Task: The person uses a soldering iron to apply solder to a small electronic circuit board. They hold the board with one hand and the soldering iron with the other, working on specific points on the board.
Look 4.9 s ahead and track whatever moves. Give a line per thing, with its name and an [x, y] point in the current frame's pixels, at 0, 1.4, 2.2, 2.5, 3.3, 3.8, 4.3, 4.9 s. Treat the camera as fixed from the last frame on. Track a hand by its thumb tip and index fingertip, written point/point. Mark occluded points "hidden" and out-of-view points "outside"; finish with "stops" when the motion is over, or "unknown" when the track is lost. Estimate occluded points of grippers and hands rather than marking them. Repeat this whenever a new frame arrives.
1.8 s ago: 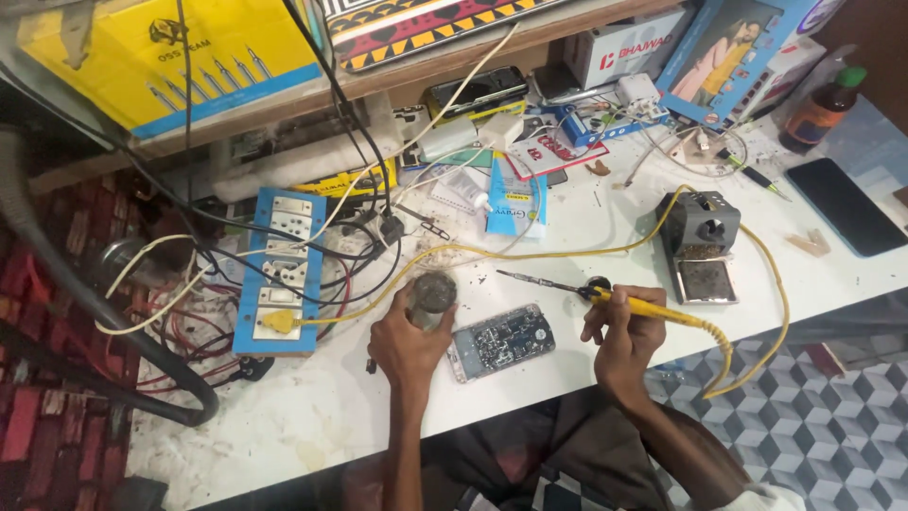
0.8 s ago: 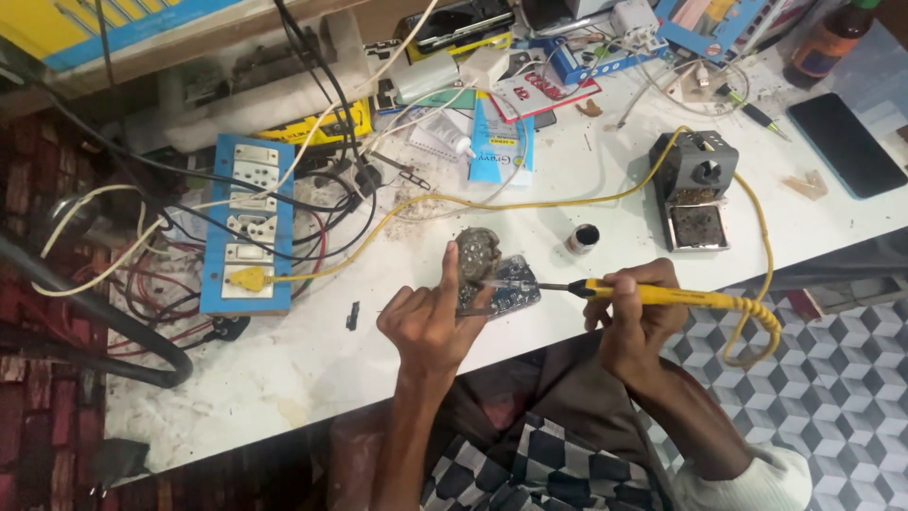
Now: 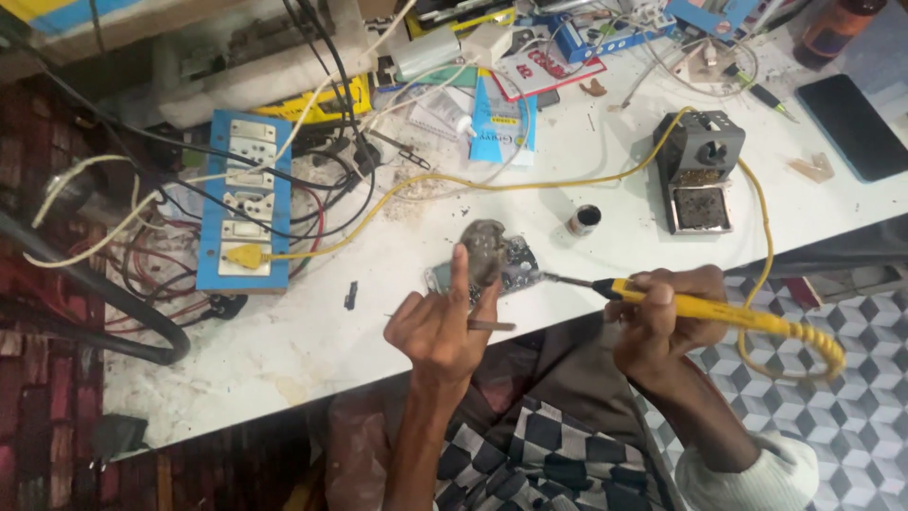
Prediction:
yellow soldering iron: [660, 299] [666, 321] [643, 242] [641, 243] [652, 252] [642, 258] [658, 261] [658, 259]
round solder paste tin: [482, 250] [470, 277] [405, 233] stops
metal tweezers: [480, 325] [473, 370] [443, 353] [434, 347] [477, 344] [414, 271] [442, 249] [455, 260]
left hand: [496, 278]/[458, 246] [478, 307]/[443, 286] [447, 251]/[378, 223] [424, 347]/[399, 300] [469, 345]/[479, 345] [419, 269]/[411, 265] [459, 252]/[458, 246] [472, 266]/[477, 260]
right hand: [667, 292]/[661, 282] [683, 314]/[670, 302] [655, 230]/[632, 224] [658, 239]/[636, 237] [668, 247]/[656, 242] [659, 250]/[645, 249] [676, 248]/[650, 253] [678, 247]/[654, 251]

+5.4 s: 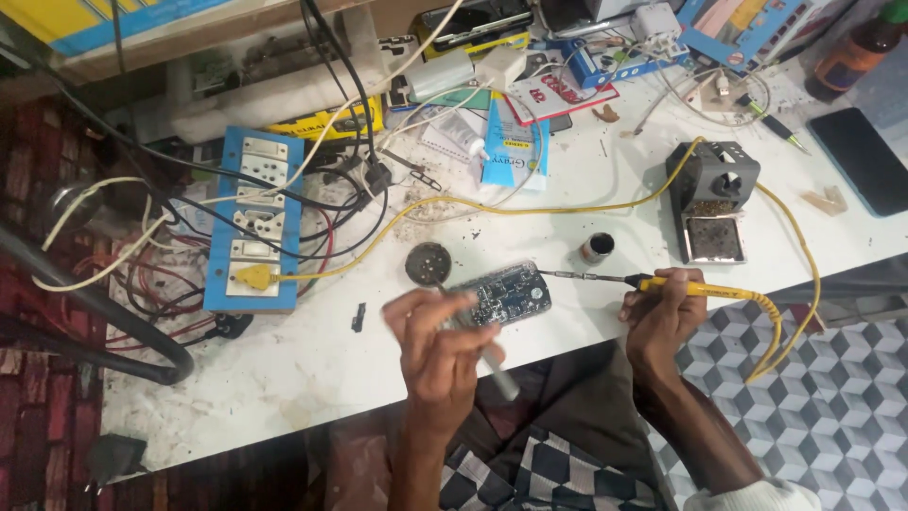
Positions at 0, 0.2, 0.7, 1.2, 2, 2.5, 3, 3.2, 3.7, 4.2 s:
metal tweezers: [485, 355] [443, 297] [456, 326] [462, 283] [474, 284] [475, 289] [480, 301] [481, 299] [468, 281] [476, 285]
left hand: [492, 330]/[490, 332] [455, 287]/[456, 279] [465, 330]/[462, 337] [474, 286]/[476, 284] [492, 284]/[490, 285] [490, 286]/[488, 281] [501, 285]/[503, 284] [497, 287]/[504, 286] [482, 285]/[485, 282] [485, 287]/[487, 287]
right hand: [686, 270]/[660, 275] [687, 274]/[662, 277] [690, 273]/[665, 277] [695, 269]/[669, 276] [686, 270]/[662, 275] [686, 271]/[662, 276] [695, 267]/[668, 273] [671, 258]/[664, 264] [696, 259]/[679, 268] [691, 266]/[675, 279]

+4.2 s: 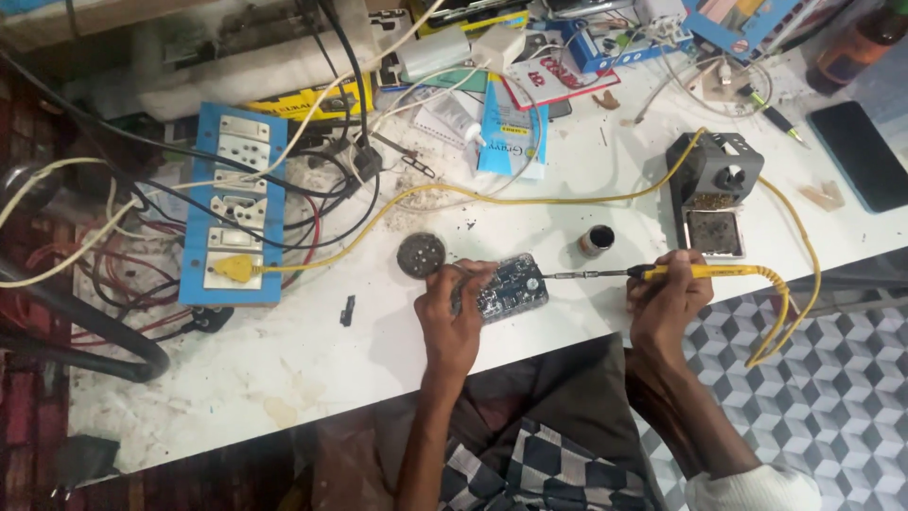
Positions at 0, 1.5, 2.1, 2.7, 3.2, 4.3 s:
metal tweezers: [468, 274] [476, 267] [470, 261] [459, 261] [454, 263] [463, 256]
left hand: [478, 276]/[480, 276] [487, 270]/[493, 267] [476, 264]/[479, 252] [477, 266]/[444, 229] [467, 263]/[429, 230] [472, 262]/[471, 244]

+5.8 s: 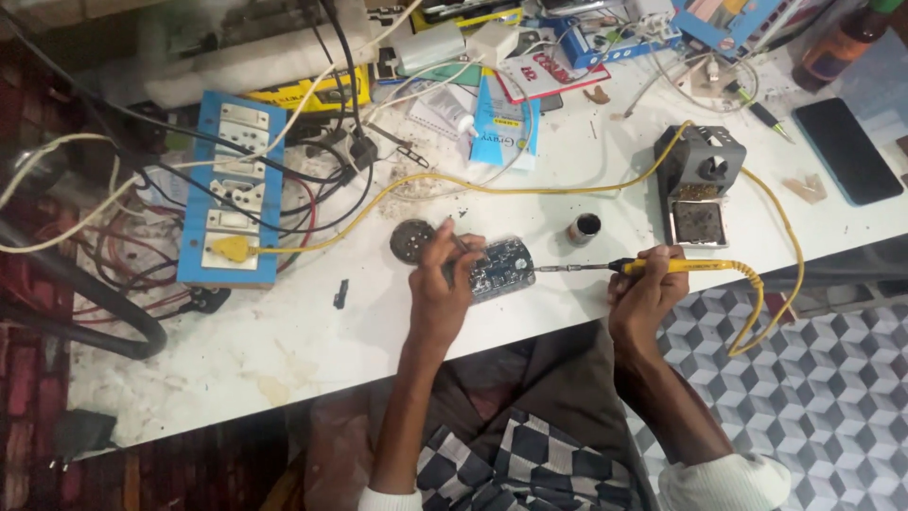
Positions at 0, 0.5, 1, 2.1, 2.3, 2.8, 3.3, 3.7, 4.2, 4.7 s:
metal tweezers: [461, 246] [460, 255] [467, 279] [448, 268] [445, 266] [452, 253] [454, 247] stops
left hand: [471, 255]/[452, 222] [467, 266]/[448, 234] [488, 276]/[484, 254] [480, 299]/[481, 285] [450, 271]/[414, 242] [460, 259]/[438, 225] [462, 256]/[439, 223] [467, 255]/[441, 220] [465, 258]/[441, 223] [469, 254]/[448, 225]

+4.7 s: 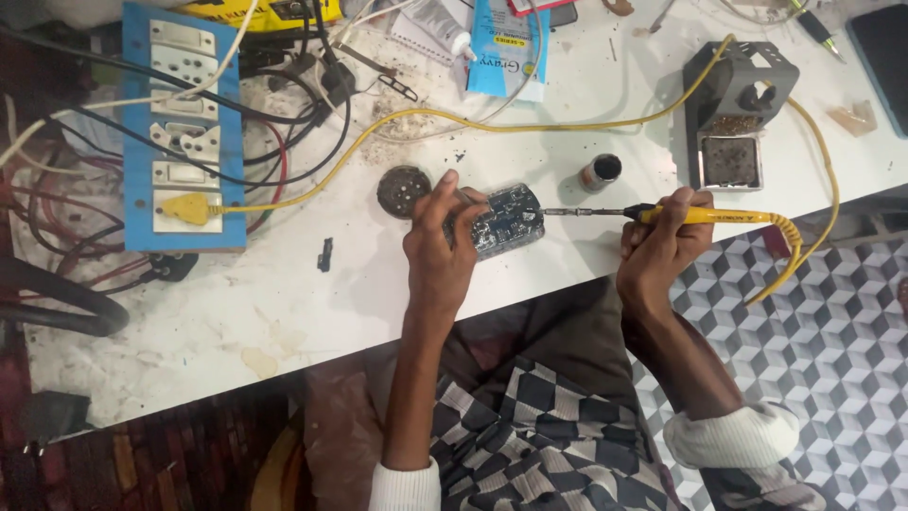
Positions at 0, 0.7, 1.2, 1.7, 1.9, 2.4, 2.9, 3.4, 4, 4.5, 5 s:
left hand: [473, 205]/[452, 173] [473, 206]/[449, 172] [460, 204]/[440, 166] [459, 208]/[441, 172] [463, 207]/[441, 172] [460, 209]/[436, 176] [461, 210]/[435, 176] [456, 212]/[436, 176] [462, 211]/[440, 177] stops
right hand: [689, 195]/[669, 211] [686, 198]/[666, 220] [678, 198]/[668, 215] [680, 198]/[667, 216] [676, 202]/[666, 215] [673, 201]/[662, 220] [674, 200]/[662, 217] [680, 201]/[667, 216] [671, 200]/[659, 215] [668, 195]/[656, 208] [660, 196]/[647, 214]

